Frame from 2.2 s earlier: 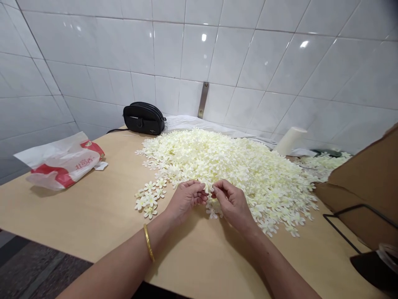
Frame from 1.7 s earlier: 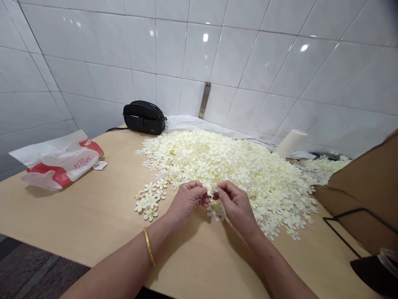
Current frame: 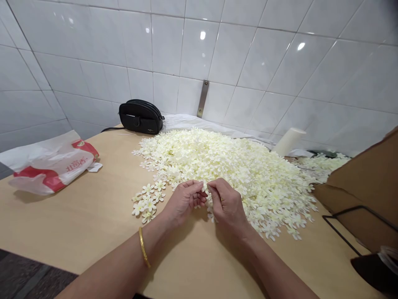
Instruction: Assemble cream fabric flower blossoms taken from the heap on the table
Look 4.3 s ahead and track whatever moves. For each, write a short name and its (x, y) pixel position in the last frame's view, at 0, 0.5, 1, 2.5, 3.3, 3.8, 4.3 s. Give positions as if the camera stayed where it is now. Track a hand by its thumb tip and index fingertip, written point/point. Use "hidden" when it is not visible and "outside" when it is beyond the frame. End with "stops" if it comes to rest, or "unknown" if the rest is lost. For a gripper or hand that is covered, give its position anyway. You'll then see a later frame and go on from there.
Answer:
cream fabric flower blossom: (205, 188) (203, 188) (204, 187) (209, 186) (202, 186) (210, 191) (214, 198)
left hand: (204, 183)/(203, 189) (203, 184)/(202, 189) (203, 183)/(202, 189) (208, 191)/(203, 188) (203, 187)/(199, 186) (211, 196)/(207, 195) (214, 198)/(210, 199)
right hand: (213, 189)/(207, 193) (212, 191)/(205, 191) (212, 191)/(207, 191) (219, 186)/(215, 194) (238, 187)/(232, 190) (220, 197)/(212, 193) (221, 198)/(216, 204)

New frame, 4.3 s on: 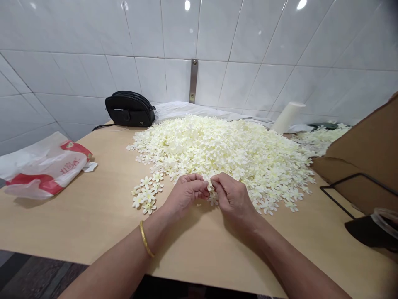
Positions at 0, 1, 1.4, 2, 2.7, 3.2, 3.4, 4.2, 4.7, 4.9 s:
left hand: (209, 184)/(205, 185) (205, 178)/(201, 184) (204, 175)/(206, 183) (207, 183)/(203, 183) (208, 181)/(205, 186) (209, 183)/(208, 186) (210, 186)/(207, 187) (208, 182)/(200, 182) (208, 185)/(205, 185) (207, 181)/(207, 186)
right hand: (217, 183)/(212, 189) (218, 180)/(213, 178) (214, 185)/(208, 190) (221, 179)/(218, 186) (223, 181)/(217, 181) (217, 186)/(211, 191) (218, 184)/(214, 190) (248, 168)/(243, 170) (214, 187)/(206, 186) (216, 188)/(209, 190)

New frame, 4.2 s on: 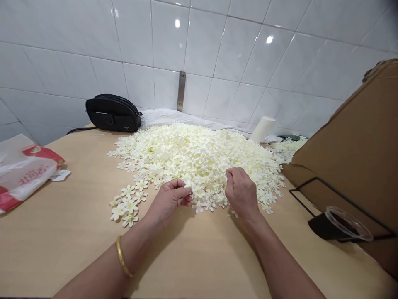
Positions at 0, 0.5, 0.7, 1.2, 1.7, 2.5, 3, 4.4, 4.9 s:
cream fabric flower blossom: (190, 189) (190, 189) (193, 190) (194, 190) (190, 190) (196, 196) (196, 189) (196, 193) (198, 192)
left hand: (193, 190)/(186, 190) (193, 192)/(190, 192) (193, 189)/(192, 193) (197, 194)/(191, 194) (196, 190)/(189, 199) (199, 190)/(195, 200) (197, 196)/(193, 189) (198, 195)/(194, 195) (198, 193)/(195, 194)
right hand: (230, 175)/(226, 176) (199, 193)/(191, 193) (201, 195)/(194, 197) (203, 191)/(199, 197) (221, 180)/(215, 176) (201, 194)/(199, 191) (199, 192)/(198, 189) (202, 194)/(198, 198) (205, 190)/(202, 197)

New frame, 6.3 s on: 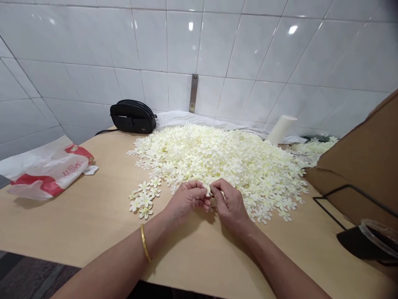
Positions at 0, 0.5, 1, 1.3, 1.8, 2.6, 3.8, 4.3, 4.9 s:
cream fabric flower blossom: (208, 189) (210, 191) (209, 192) (207, 188) (201, 185) (207, 191) (209, 190) (207, 189) (201, 187)
left hand: (209, 191)/(204, 191) (210, 193)/(202, 191) (209, 194)/(204, 190) (208, 190)/(202, 189) (202, 184)/(198, 187) (210, 192)/(207, 194) (211, 192)/(207, 194) (209, 194)/(205, 192) (204, 190)/(199, 189)
right hand: (215, 189)/(213, 194) (219, 187)/(217, 194) (216, 192)/(210, 195) (217, 188)/(215, 191) (218, 185)/(212, 185) (213, 191)/(208, 195) (216, 188)/(214, 195) (215, 191)/(210, 196) (223, 184)/(217, 184)

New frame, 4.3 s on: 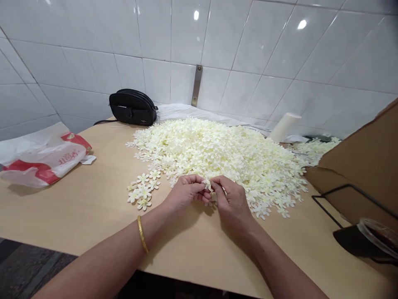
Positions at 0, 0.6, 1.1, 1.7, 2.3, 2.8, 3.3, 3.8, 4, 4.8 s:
cream fabric flower blossom: (208, 183) (202, 180) (208, 184) (201, 180) (198, 178) (189, 173) (187, 172) (184, 173) (184, 171) (200, 176)
left hand: (209, 187)/(206, 186) (205, 184)/(200, 183) (210, 187)/(206, 187) (204, 184)/(200, 183) (200, 179)/(196, 179) (192, 172)/(188, 172) (189, 172)/(186, 172) (186, 172)/(183, 171) (187, 172)/(184, 172) (203, 179)/(201, 181)
right hand: (216, 185)/(211, 190) (224, 178)/(218, 178) (216, 184)/(210, 188) (229, 174)/(225, 178) (229, 176)/(224, 180) (211, 192)/(212, 198) (204, 196)/(206, 197) (195, 202)/(194, 200) (196, 203)/(196, 209) (208, 179)/(200, 180)

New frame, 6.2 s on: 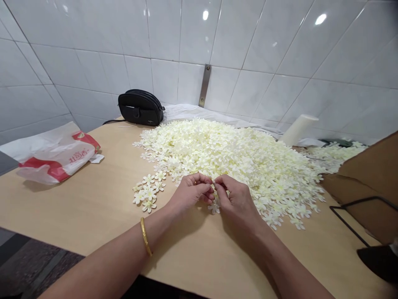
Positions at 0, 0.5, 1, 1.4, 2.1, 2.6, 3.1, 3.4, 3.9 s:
cream fabric flower blossom: (213, 184) (210, 181) (214, 184) (211, 182) (211, 184) (211, 182) (211, 183) (213, 184) (217, 178)
left hand: (215, 186)/(213, 186) (212, 183)/(210, 189) (217, 186)/(217, 195) (213, 187)/(215, 196) (214, 187)/(216, 195) (215, 181)/(214, 190) (215, 182)/(215, 191) (216, 185)/(217, 192) (217, 181)/(219, 188)
right hand: (220, 186)/(216, 191) (220, 184)/(215, 182) (222, 183)/(216, 187) (219, 186)/(210, 191) (218, 187)/(210, 194) (220, 187)/(209, 191) (221, 187)/(210, 192) (222, 186)/(211, 191) (224, 182)/(216, 189)

